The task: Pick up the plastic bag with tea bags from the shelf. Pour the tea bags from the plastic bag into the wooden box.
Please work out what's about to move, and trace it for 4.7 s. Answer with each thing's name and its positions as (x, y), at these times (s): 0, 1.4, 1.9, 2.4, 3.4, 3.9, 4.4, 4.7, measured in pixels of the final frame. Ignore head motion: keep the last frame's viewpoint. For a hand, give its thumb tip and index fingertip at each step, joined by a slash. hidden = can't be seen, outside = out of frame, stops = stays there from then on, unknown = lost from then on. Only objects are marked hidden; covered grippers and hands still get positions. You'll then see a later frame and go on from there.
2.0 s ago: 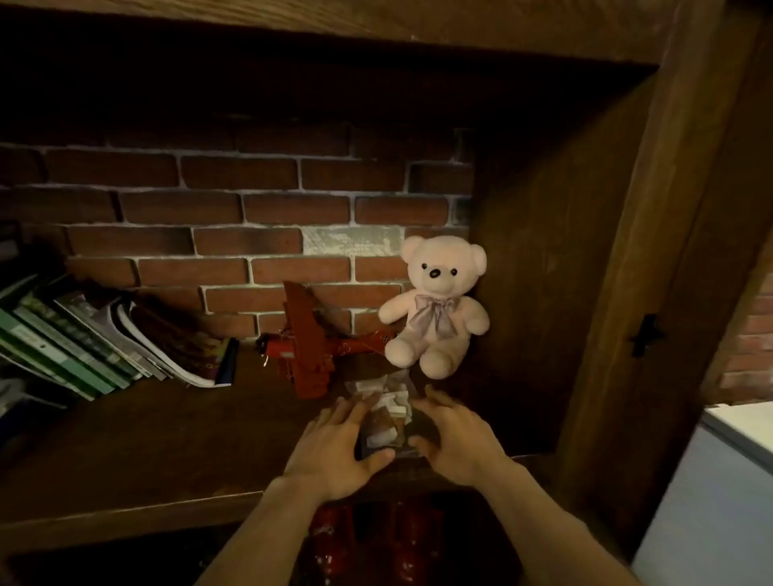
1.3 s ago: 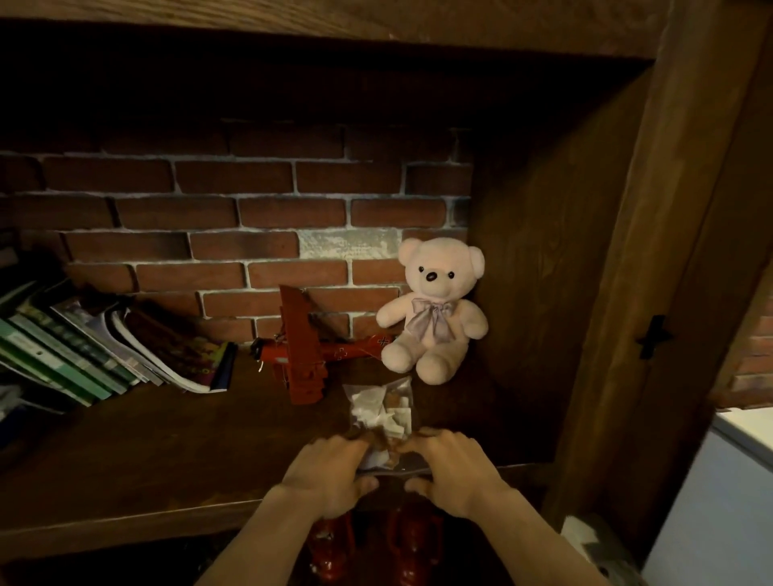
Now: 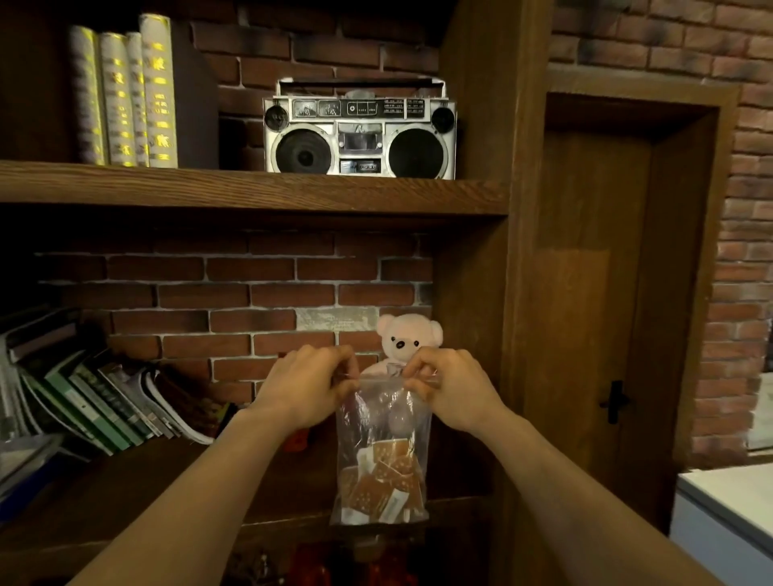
clear plastic zip bag: (382, 449) outside hidden hidden hidden hidden hidden hidden
bunch of orange and white tea bags: (382, 481) outside hidden hidden hidden hidden hidden hidden
left hand: (360, 381)/(354, 378) outside unknown
right hand: (404, 382)/(403, 377) outside unknown

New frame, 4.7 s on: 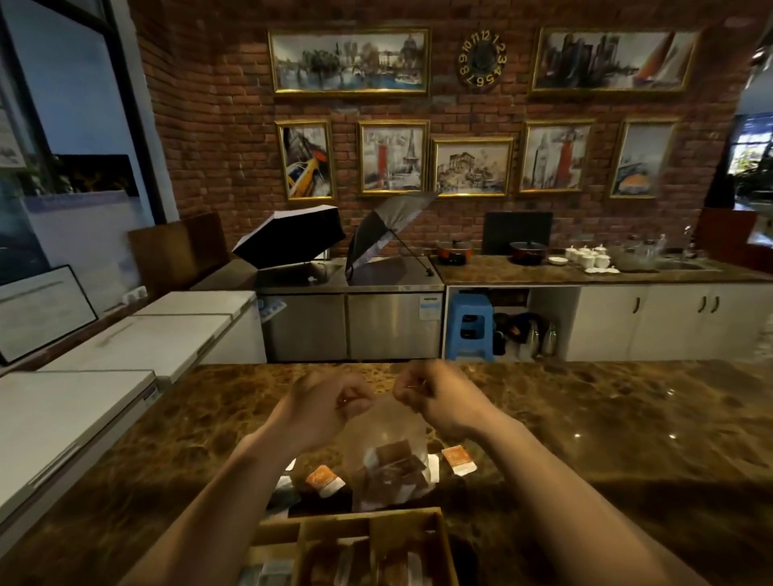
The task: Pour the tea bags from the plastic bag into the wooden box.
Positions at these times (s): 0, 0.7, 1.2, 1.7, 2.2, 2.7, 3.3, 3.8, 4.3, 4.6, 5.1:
clear plastic zip bag: (389, 453) (355, 458) (356, 467) (358, 475) (361, 450) (377, 410) (362, 519) (348, 524) (348, 497) (359, 486) (412, 483)
bunch of orange and white tea bags: (393, 472) (357, 489) (360, 496) (357, 502) (357, 486) (395, 446) (392, 480) (359, 518) (340, 543) stops
left hand: (370, 406)/(376, 403) (356, 416)/(363, 414) (363, 425)/(368, 419) (364, 427)/(364, 425) (329, 402)/(334, 400) (327, 388)/(347, 381) (321, 442)/(319, 444) (359, 486)/(351, 464) (345, 490)/(341, 447) (342, 474)/(346, 444) (395, 465)/(394, 438)
right hand: (398, 391)/(396, 394) (361, 400)/(364, 411) (365, 409)/(370, 410) (373, 418)/(373, 419) (411, 421)/(391, 438) (414, 461)/(387, 464) (406, 476)/(401, 473) (381, 483)/(373, 467) (376, 453)/(366, 439) (386, 436)/(376, 422) (438, 429)/(428, 416)

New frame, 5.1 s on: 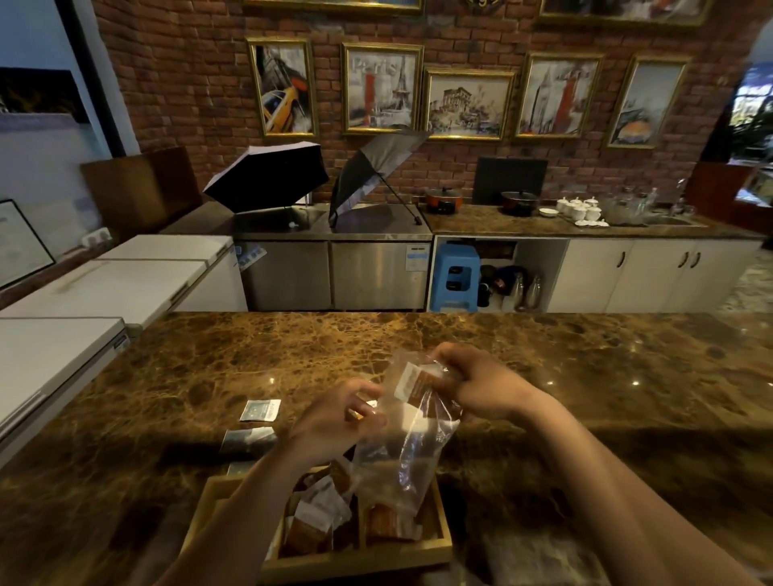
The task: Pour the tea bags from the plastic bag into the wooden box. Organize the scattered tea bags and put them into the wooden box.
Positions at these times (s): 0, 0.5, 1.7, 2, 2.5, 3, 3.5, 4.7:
clear plastic zip bag: (405, 435) (402, 475) (422, 410) (440, 409) (517, 423) (578, 432) (589, 466) (605, 466)
left hand: (386, 417)/(385, 389) (390, 430)/(393, 397) (392, 420)/(395, 395) (405, 405)/(404, 389) (499, 420)/(476, 379) (574, 454)/(562, 416) (582, 518)/(567, 463) (316, 499)/(319, 478)
right hand: (435, 380)/(424, 367) (429, 416)/(415, 412) (456, 358)/(450, 355) (499, 368)/(500, 350) (594, 403)/(604, 393) (652, 448)/(655, 427) (641, 491)/(634, 472) (328, 470)/(318, 440)

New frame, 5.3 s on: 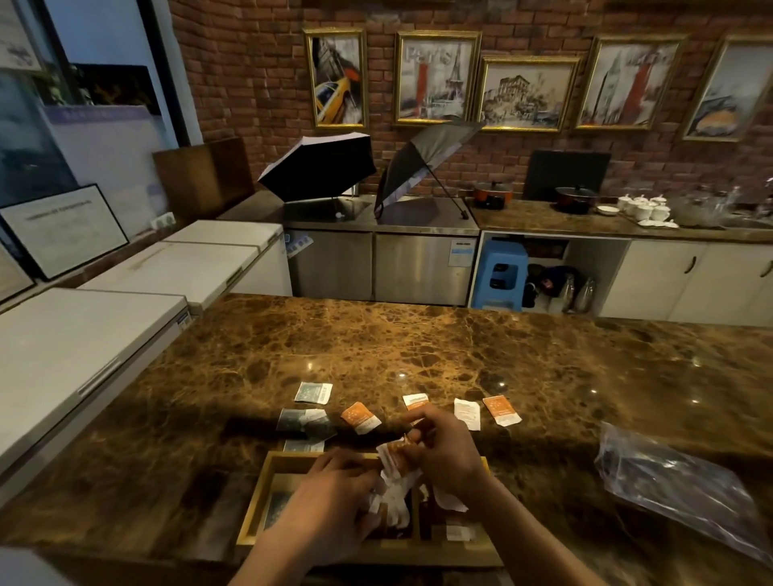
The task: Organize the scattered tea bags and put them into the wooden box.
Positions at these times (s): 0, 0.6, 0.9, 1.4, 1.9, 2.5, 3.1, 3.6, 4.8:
bunch of orange and white tea bags: (394, 481) (449, 495) (442, 509) (440, 518) (436, 507) (436, 507) hidden hidden hidden
orange tea bag: (360, 418) (360, 418) (360, 418) (360, 418) (365, 414) (375, 427) (419, 415) (414, 394) hidden
orange tea bag: (417, 402) (417, 402) (417, 402) (417, 402) (417, 402) (417, 402) (429, 414) (426, 403) hidden
white-backed tea bag: (467, 414) (467, 414) (467, 414) (467, 414) (467, 414) (467, 414) (463, 419) (471, 416) (453, 476)
orange tea bag: (501, 411) (501, 411) (501, 411) (501, 411) (499, 408) (489, 411) (463, 421) (475, 407) (453, 463)
left hand: (381, 510)/(390, 474) (396, 509)/(410, 478) (409, 500)/(416, 468) (443, 500)/(451, 488) (382, 408)/(377, 394) (383, 405)/(391, 387) (426, 414)/(429, 383) (427, 400)/(428, 369) (436, 471)/(437, 433)
right hand: (410, 448)/(402, 423) (464, 459)/(449, 445) (453, 474)/(438, 456) (451, 478)/(445, 473) (497, 415)/(499, 399) (489, 403)/(502, 383) (461, 414)/(465, 404) (470, 404)/(473, 402) (450, 455)/(452, 447)

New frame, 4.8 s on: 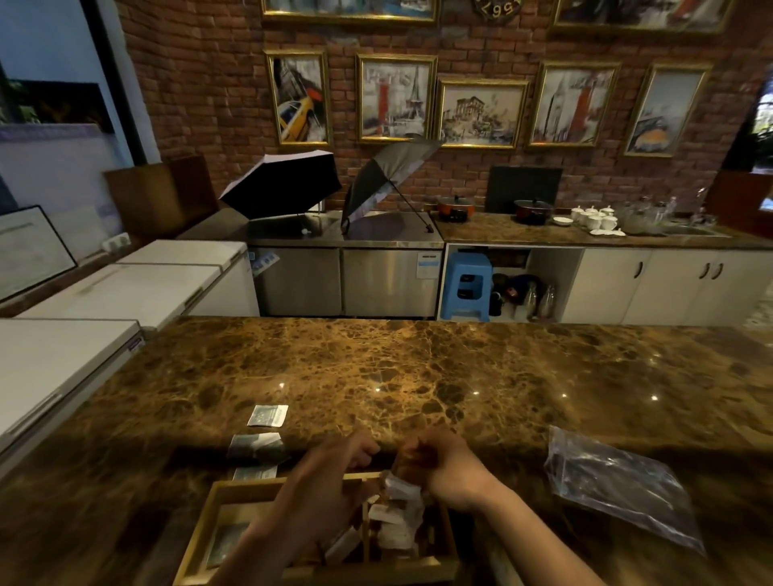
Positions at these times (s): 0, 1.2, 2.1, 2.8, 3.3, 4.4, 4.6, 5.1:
grey-green tea bag: (268, 416) (268, 416) (268, 416) (272, 414) (223, 402) (190, 543) stops
grey-green tea bag: (256, 445) (256, 445) (250, 437) (241, 460) (242, 456) (202, 548) stops
grey-green tea bag: (255, 472) (255, 472) (255, 472) (236, 471) (242, 461) (200, 553) stops
left hand: (382, 488)/(383, 449) (231, 468)/(243, 446) (246, 446)/(239, 428) (272, 419)/(273, 403) (235, 415)/(231, 397) (201, 481)/(211, 450) (229, 509)/(235, 486) (242, 505)/(244, 491)
right hand: (397, 470)/(399, 462) (321, 432)/(316, 424) (262, 437)/(277, 412) (247, 471)/(254, 452) (252, 461)/(256, 443) (249, 496)/(254, 462) (266, 464)/(266, 443) (299, 462)/(298, 447)

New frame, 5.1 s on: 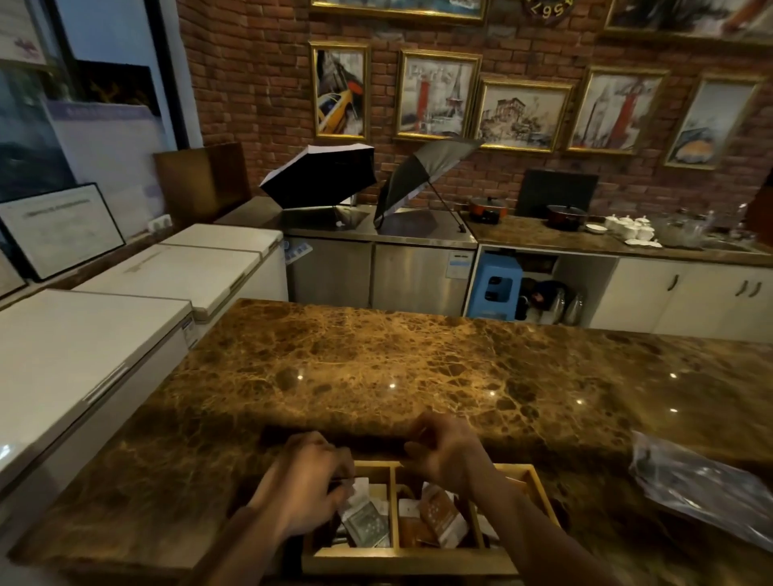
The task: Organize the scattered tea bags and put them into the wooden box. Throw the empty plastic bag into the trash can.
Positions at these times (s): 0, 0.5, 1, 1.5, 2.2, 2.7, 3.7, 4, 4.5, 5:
clear plastic zip bag: (704, 489) (704, 489) (704, 489) (704, 489) (662, 497) (655, 511) (735, 307) (772, 232) (696, 229) (439, 240)
left hand: (362, 484)/(360, 471) (416, 446)/(406, 409) (589, 441)/(563, 389) (743, 477)/(699, 416) (695, 516)/(687, 438) (691, 520)/(679, 468) outside outside outside (451, 284)/(436, 211)
right hand: (407, 447)/(406, 432) (484, 451)/(485, 454) (683, 468)/(675, 442) outside outside outside/(769, 526) outside outside outside (585, 246)/(577, 241)

